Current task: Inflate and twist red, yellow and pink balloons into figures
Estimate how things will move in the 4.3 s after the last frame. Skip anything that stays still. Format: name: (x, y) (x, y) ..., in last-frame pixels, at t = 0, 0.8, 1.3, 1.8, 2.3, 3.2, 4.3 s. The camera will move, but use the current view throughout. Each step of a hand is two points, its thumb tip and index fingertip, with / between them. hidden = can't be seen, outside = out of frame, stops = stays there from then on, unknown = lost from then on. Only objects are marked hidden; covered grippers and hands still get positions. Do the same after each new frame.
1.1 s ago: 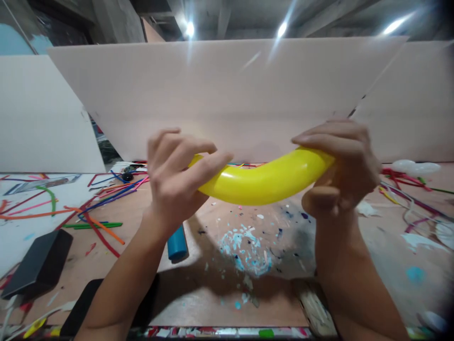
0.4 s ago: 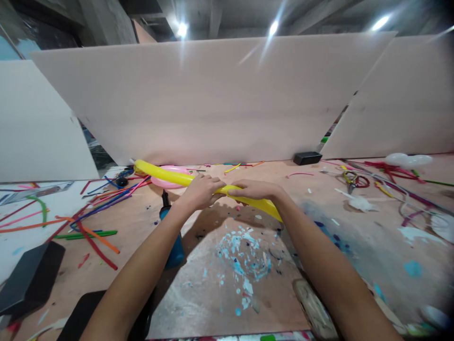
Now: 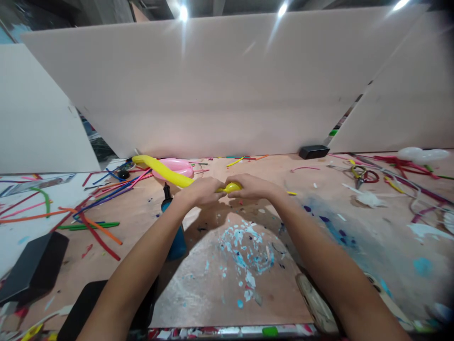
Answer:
yellow long balloon: (186, 181) (135, 191) (139, 189) (134, 186) (133, 182) (139, 171) (182, 139)
left hand: (226, 193)/(222, 195) (224, 184)/(221, 175) (223, 183)/(224, 171) (222, 180)/(224, 167) (222, 180)/(225, 164) (215, 171)/(216, 159) unknown
right hand: (231, 194)/(227, 189) (230, 187)/(228, 172) (229, 188)/(229, 174) (229, 186)/(233, 180) (232, 184)/(233, 173) (239, 173)/(239, 163) (227, 159)/(239, 128)

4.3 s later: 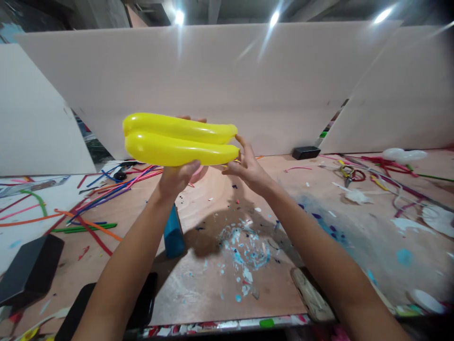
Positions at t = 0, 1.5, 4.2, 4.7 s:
yellow long balloon: (181, 140) (198, 158) (237, 170) (233, 168)
right hand: (224, 159)/(235, 130) (229, 162)/(226, 162) (238, 171)/(235, 173) (237, 172)/(237, 175)

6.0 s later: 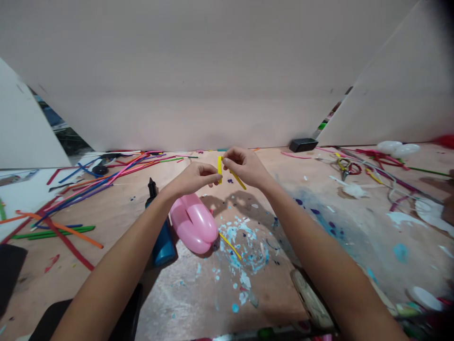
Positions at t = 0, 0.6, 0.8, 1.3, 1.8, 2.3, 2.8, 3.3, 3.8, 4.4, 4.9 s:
yellow long balloon: (221, 168) (220, 172) (255, 182) (256, 171) stops
pink twisted balloon: (194, 223) (194, 223) (191, 229) (188, 227) (196, 218) (199, 129) (192, 133) (185, 133) (171, 136) (199, 148) (188, 142)
left hand: (222, 177)/(221, 183) (222, 184)/(220, 186) (207, 217)/(214, 196) (186, 206)/(202, 180) (179, 201)/(196, 195) (204, 155)/(203, 149) (208, 166)/(207, 158) (198, 155)/(196, 155) (188, 153)/(185, 154) (206, 171)/(202, 165) (199, 165)/(196, 163)
right hand: (224, 161)/(224, 162) (225, 169)/(226, 173) (252, 165)/(250, 161) (237, 168)/(234, 169) (236, 170)/(233, 170) (218, 179)/(210, 172) (211, 170)/(212, 174) (209, 174)/(213, 181) (211, 185)/(208, 182) (206, 187)/(207, 190) (206, 192)/(206, 193)

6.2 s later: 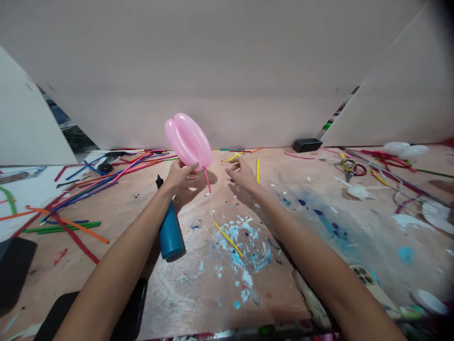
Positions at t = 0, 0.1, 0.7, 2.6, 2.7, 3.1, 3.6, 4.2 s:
pink twisted balloon: (188, 141) (189, 142) (190, 142) (257, 152) (251, 151) stops
red uninflated balloon: hidden hidden hidden (151, 163) (151, 163) (149, 166) (165, 147) (210, 157)
right hand: (227, 170)/(229, 165) (226, 187)/(230, 181) (232, 209)/(231, 199) (284, 159)/(283, 159) (283, 155)/(280, 155) (268, 155)/(274, 151) (238, 159)/(240, 150) (218, 163)/(222, 171)

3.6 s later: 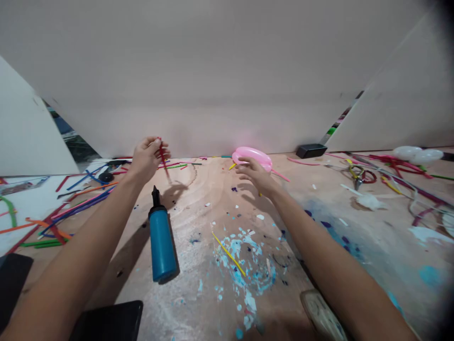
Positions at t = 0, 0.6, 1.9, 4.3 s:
red uninflated balloon: (163, 158) (209, 168) (205, 180) (193, 176)
left hand: (161, 141)/(160, 143) (216, 169)/(219, 173) (213, 180)/(213, 179) (198, 174)/(197, 173)
right hand: (239, 169)/(241, 159) (218, 174)/(222, 182) (212, 182)/(214, 191) (211, 220)/(215, 218)

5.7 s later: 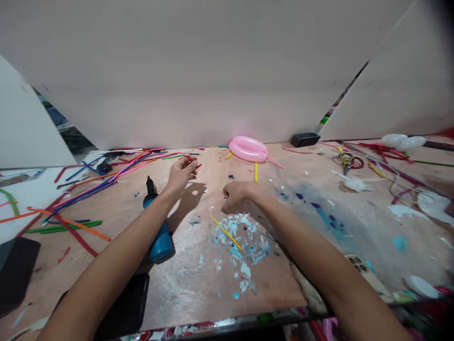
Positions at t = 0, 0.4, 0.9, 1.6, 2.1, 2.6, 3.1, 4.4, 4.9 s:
right hand: (229, 211)/(232, 206) (230, 213)/(233, 209) (241, 213)/(236, 204) (243, 211)/(238, 206) (243, 207)/(240, 208) (227, 198)/(234, 195) stops

